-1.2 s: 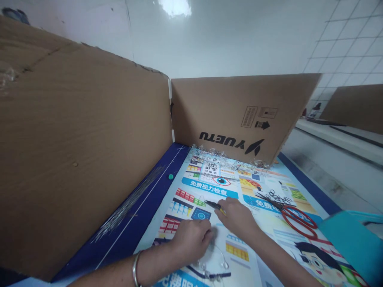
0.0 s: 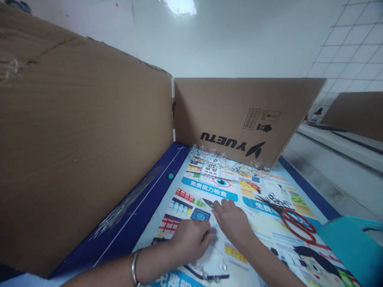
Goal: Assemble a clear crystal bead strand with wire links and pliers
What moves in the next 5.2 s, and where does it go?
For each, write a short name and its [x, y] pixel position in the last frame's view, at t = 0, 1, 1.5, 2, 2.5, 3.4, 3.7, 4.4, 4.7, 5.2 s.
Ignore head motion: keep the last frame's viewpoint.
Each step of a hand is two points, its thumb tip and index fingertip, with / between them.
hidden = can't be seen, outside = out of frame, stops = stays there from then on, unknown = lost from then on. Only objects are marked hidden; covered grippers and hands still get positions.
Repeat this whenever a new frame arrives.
yellow-handled needle-nose pliers: [216, 207] [225, 217] [225, 217] [225, 220] [244, 255] [232, 254] [232, 254] [236, 257] [236, 258] [244, 258]
clear crystal bead strand with wire links: [211, 265] [208, 260] [208, 260] [208, 260] [208, 262] [203, 262] [203, 262] [205, 263] stops
left hand: [209, 234]/[206, 235] [194, 198]/[194, 198] [199, 200]/[199, 204] [204, 208]/[203, 212] [211, 235]/[209, 237] [213, 234]/[207, 243] [213, 235]/[207, 243] [218, 240]/[220, 244] [219, 242]/[219, 247] [214, 233]/[214, 237]
right hand: [216, 210]/[216, 207] [220, 217]/[222, 221] [219, 217]/[222, 222] [220, 220]/[225, 230] [241, 257]/[237, 249] [233, 257]/[229, 249] [233, 259]/[228, 250] [234, 258]/[229, 250] [233, 258]/[228, 250] [246, 263]/[241, 251]

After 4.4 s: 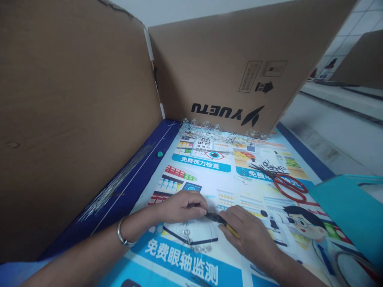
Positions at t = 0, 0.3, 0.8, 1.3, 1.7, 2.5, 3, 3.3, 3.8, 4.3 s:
yellow-handled needle-nose pliers: [225, 223] [225, 224] [233, 223] [225, 223] [224, 223] [223, 224] [224, 225] [225, 225] [226, 225] [232, 228]
clear crystal bead strand with wire links: [193, 233] [193, 235] [195, 233] [197, 232] [200, 232] [201, 234] stops
left hand: [205, 211]/[208, 215] [207, 213]/[208, 217] [202, 204]/[202, 209] [204, 201]/[202, 207] [206, 201]/[203, 207] [206, 202]/[204, 209] [206, 206]/[205, 212] stops
right hand: [222, 224]/[219, 217] [222, 225]/[218, 218] [234, 228]/[230, 218] [226, 226]/[222, 219] [225, 223]/[220, 216] [224, 226]/[220, 220] [225, 227]/[221, 221] [226, 228]/[221, 220] [227, 228]/[223, 222] [232, 231]/[226, 222]

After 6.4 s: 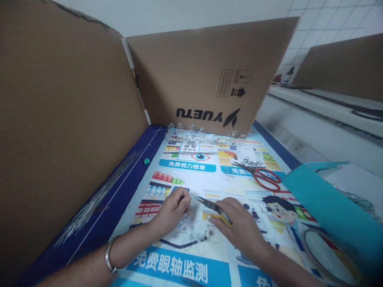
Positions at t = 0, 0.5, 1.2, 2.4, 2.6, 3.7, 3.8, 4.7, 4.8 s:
yellow-handled needle-nose pliers: [219, 211] [220, 203] [225, 211] [228, 208] [225, 208] stops
clear crystal bead strand with wire links: [193, 229] [198, 224] [198, 225] [197, 224] [197, 224] [205, 234] [206, 236] [207, 242] [207, 238]
left hand: [190, 197]/[187, 203] [191, 196]/[188, 204] [191, 202]/[190, 207] [186, 203]/[189, 210] [188, 203]/[191, 208] [195, 211]/[196, 220] [195, 215]/[197, 223] [197, 216]/[197, 225] [195, 212]/[194, 221]
right hand: [214, 217]/[214, 206] [214, 206]/[213, 203] [216, 213]/[215, 208] [229, 213]/[228, 205] [226, 219]/[225, 208] [216, 220]/[212, 216] [216, 220]/[212, 217] [218, 220]/[214, 217] [219, 218]/[214, 217]

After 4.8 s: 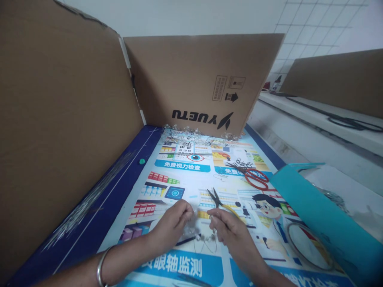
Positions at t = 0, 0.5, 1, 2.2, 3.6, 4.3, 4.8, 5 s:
clear crystal bead strand with wire links: [202, 234] [200, 232] [201, 232] [197, 237] [196, 233] [194, 235] [196, 237] [196, 238]
right hand: [213, 215]/[208, 214] [213, 212]/[205, 214] [211, 209]/[206, 217] [208, 220]/[207, 233] [208, 219]/[206, 237] [206, 226]/[197, 233] [208, 224]/[203, 236] [208, 221]/[204, 233]

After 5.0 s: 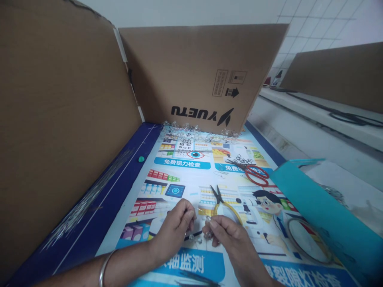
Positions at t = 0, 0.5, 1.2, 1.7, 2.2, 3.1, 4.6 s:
clear crystal bead strand with wire links: [198, 235] [198, 235] [203, 229] [205, 224] [202, 226] [199, 224] [201, 236]
left hand: [193, 209]/[193, 219] [192, 209]/[193, 219] [191, 210]/[190, 214] [193, 207]/[189, 214] [189, 203]/[186, 212] [188, 202]/[189, 212] [194, 212]/[196, 217]
right hand: [210, 219]/[205, 230] [213, 215]/[204, 224] [219, 211]/[212, 218] [223, 209]/[215, 215] [218, 212]/[211, 222] [217, 206]/[209, 215] [210, 210]/[207, 224]

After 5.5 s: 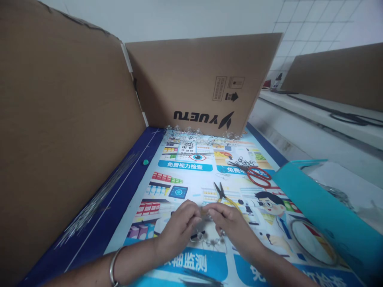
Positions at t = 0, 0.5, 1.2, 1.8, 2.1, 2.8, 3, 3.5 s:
clear crystal bead strand with wire links: [206, 237] [204, 223] [190, 232] [195, 233] [196, 231] [199, 235] stops
left hand: [200, 217]/[198, 223] [196, 213]/[194, 221] [184, 195]/[184, 203] [190, 200]/[190, 211] [188, 200]/[189, 212] [191, 202]/[191, 213] [193, 203]/[192, 214] [193, 206]/[191, 213]
right hand: [208, 210]/[204, 213] [206, 213]/[204, 209] [199, 230]/[201, 239] [204, 219]/[205, 231] [203, 220]/[204, 223] [206, 217]/[203, 211] [206, 214]/[202, 213] [204, 209]/[202, 215]

